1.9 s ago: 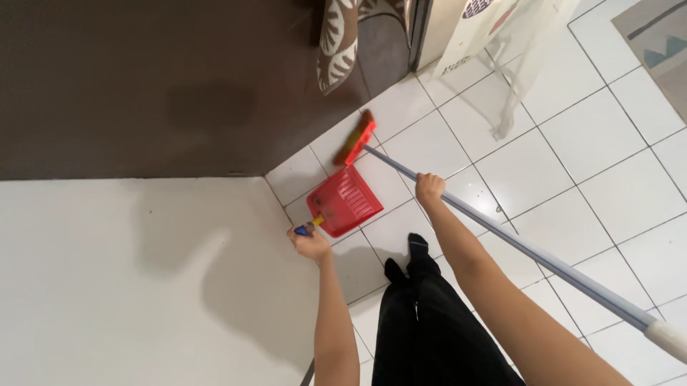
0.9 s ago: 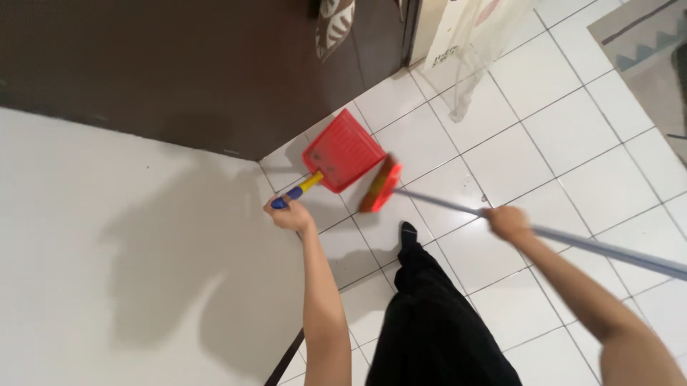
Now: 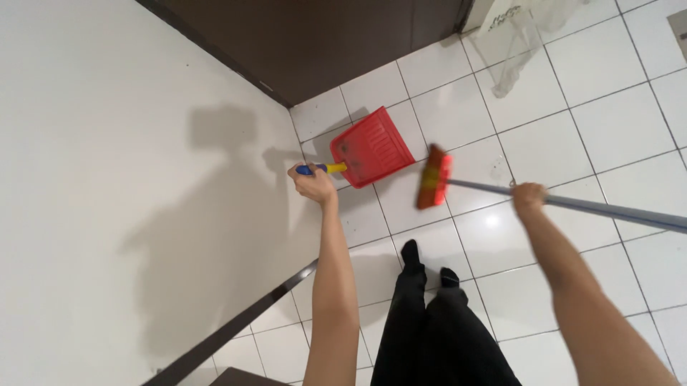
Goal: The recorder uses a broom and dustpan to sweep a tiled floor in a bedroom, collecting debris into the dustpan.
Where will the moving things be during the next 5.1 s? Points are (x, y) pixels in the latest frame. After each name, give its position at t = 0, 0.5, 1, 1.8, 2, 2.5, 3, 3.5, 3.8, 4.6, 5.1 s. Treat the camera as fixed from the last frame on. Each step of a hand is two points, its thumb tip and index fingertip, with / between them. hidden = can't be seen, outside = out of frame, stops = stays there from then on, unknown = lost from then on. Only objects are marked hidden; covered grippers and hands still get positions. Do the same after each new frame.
red broom with grey handle: (510, 192) (529, 208) (472, 265) (613, 216) (627, 271) (653, 308) outside outside outside outside outside
red dustpan with yellow-blue handle: (368, 150) (377, 152) (366, 175) (394, 205) (409, 207) (432, 210) stops
left hand: (307, 164)/(301, 164) (314, 194)/(307, 195) (309, 228)/(302, 231) (358, 241)/(352, 243) (384, 243)/(376, 243) (405, 235)/(393, 231) outside outside outside outside outside
right hand: (513, 189)/(519, 189) (540, 212)/(535, 211) (427, 265)/(421, 258) (644, 228)/(646, 228) (673, 301)/(679, 302) (680, 342)/outside outside outside outside (684, 169)/(686, 174) outside

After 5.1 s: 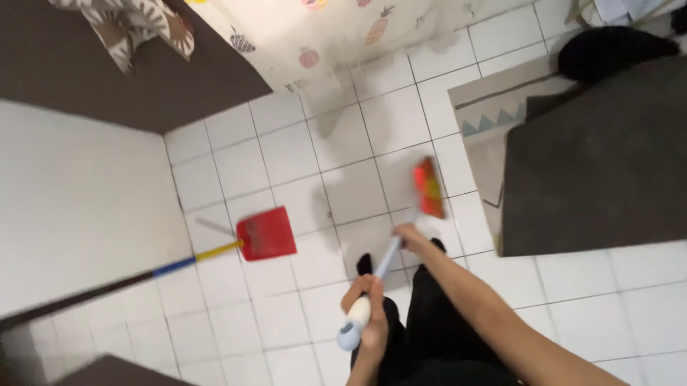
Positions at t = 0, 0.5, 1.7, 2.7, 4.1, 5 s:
red broom with grey handle: (389, 255) (408, 220) (511, 35) (485, 121) (461, 174) (377, 162)
left hand: (376, 273)/(374, 290) (440, 252)/(442, 277) outside (504, 113)/(533, 124) (465, 205)/(484, 210) (383, 170)/(395, 167)
right hand: (392, 228)/(393, 228) (385, 194)/(389, 199) (482, 67)/(482, 67) (457, 124)/(460, 125) (439, 161)/(443, 161) (360, 162)/(364, 160)

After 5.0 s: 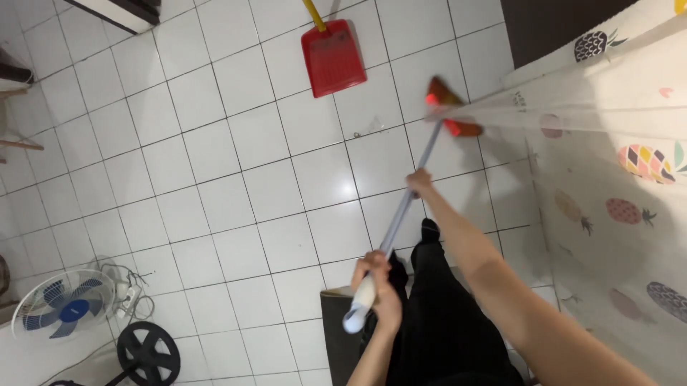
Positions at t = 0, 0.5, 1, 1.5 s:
red broom with grey handle: (401, 211) (340, 257) (425, 290) (409, 256)
left hand: (379, 255)/(382, 268) (287, 360)/(289, 381) (396, 319)/(387, 333) (378, 309)/(377, 318)
right hand: (410, 174)/(412, 178) (346, 221)/(355, 224) (442, 257)/(443, 258) (429, 219)/(430, 222)

